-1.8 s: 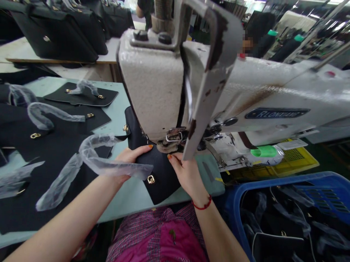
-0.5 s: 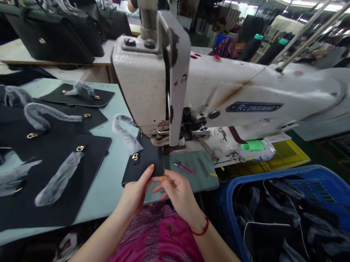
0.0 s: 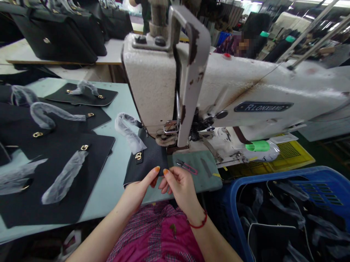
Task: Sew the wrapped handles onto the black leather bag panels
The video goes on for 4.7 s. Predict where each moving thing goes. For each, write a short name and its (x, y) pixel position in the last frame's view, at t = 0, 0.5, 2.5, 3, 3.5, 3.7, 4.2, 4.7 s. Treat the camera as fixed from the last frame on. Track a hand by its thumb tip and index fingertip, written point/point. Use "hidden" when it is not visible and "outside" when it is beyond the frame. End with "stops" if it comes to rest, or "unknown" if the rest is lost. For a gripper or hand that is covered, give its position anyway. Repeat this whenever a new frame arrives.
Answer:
black leather panel with wrapped handle: (145, 160) (146, 160) (133, 151) (135, 151) (125, 159) (123, 163) (120, 171) (130, 174)
left hand: (157, 168)/(155, 182) (158, 167)/(157, 172) (139, 186)/(142, 179) unknown
right hand: (165, 169)/(163, 182) (166, 164)/(165, 178) (162, 154)/(157, 165) (154, 151)/(155, 165) (155, 152)/(159, 167) (156, 152)/(161, 167) (161, 153)/(167, 165) (164, 153)/(173, 165)

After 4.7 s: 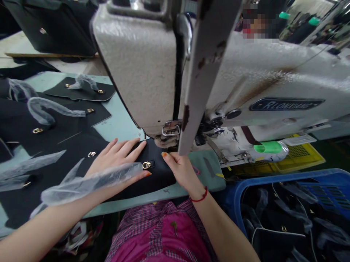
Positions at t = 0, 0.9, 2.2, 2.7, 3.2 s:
black leather panel with wrapped handle: (129, 175) (124, 174) (122, 163) (116, 154) (107, 153)
left hand: (148, 172)/(145, 145) (151, 169)/(152, 144) unknown
right hand: (165, 153)/(174, 166) (165, 158)/(174, 171) (166, 160)/(166, 177) (163, 149)/(162, 164) (163, 146)/(159, 158)

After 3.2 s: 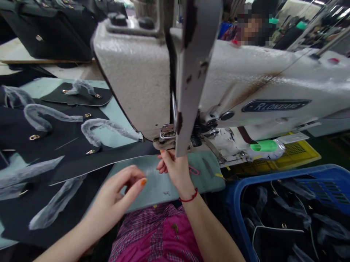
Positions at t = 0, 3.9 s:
black leather panel with wrapped handle: (107, 156) (146, 205)
left hand: (142, 172)/(143, 173) (162, 148)/(166, 141)
right hand: (162, 149)/(158, 160) (159, 161)/(167, 174)

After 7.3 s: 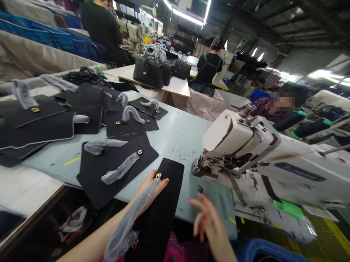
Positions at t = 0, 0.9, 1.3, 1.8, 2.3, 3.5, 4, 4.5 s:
black leather panel with wrapped handle: (159, 207) (166, 197) (172, 203) (175, 199) (171, 205) outside outside outside
left hand: (166, 184)/(166, 174) (161, 193)/(162, 190) (158, 208)/(161, 204) (163, 195)/(168, 194) (161, 194)/(170, 198) outside unknown
right hand: (214, 212)/(207, 200) (171, 204)/(167, 197) (173, 207)/(167, 195) (177, 242)/(175, 205) (172, 234)/(168, 210) outside (253, 218)/(232, 217) (186, 234)/(180, 219)

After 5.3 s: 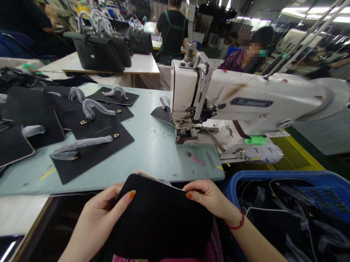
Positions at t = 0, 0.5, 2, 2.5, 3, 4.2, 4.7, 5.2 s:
black leather panel with wrapped handle: (160, 218) (158, 212) (156, 194) (152, 195) (140, 165) (165, 131) (165, 136) (164, 133)
left hand: (133, 196)/(132, 196) (137, 195)/(137, 193) (148, 193)/(149, 199) (146, 190)/(150, 196) (139, 201)/(152, 186) (167, 132)/(167, 134) (167, 130)/(168, 132) (169, 137)/(168, 137)
right hand: (185, 194)/(180, 195) (174, 189)/(167, 189) (155, 182)/(147, 184) (153, 186)/(147, 186) (176, 173)/(166, 166) (176, 137)/(171, 148) (177, 136)/(172, 146) (174, 139)/(172, 148)

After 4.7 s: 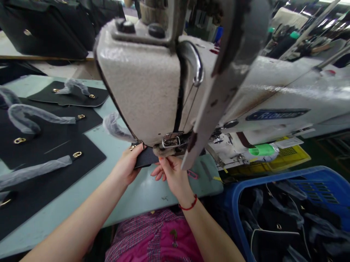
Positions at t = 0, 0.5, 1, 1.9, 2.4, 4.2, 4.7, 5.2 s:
black leather panel with wrapped handle: (145, 154) (142, 152) (141, 149) (134, 138) (117, 151) (119, 171) stops
pink thread snips: (192, 174) (192, 174) (192, 174) (192, 174) (192, 174) (147, 152) (192, 179) (195, 176)
left hand: (148, 145)/(150, 145) (151, 156)/(150, 154) (150, 155)/(151, 151) (149, 153)/(148, 153) (152, 160)/(150, 157) (124, 132)/(124, 131) unknown
right hand: (161, 155)/(155, 168) (157, 160)/(156, 171) (157, 157)/(152, 169) (157, 154)/(150, 169) (161, 157)/(158, 172) (151, 157)/(153, 156) (192, 184)/(190, 177) (163, 169)/(160, 173)

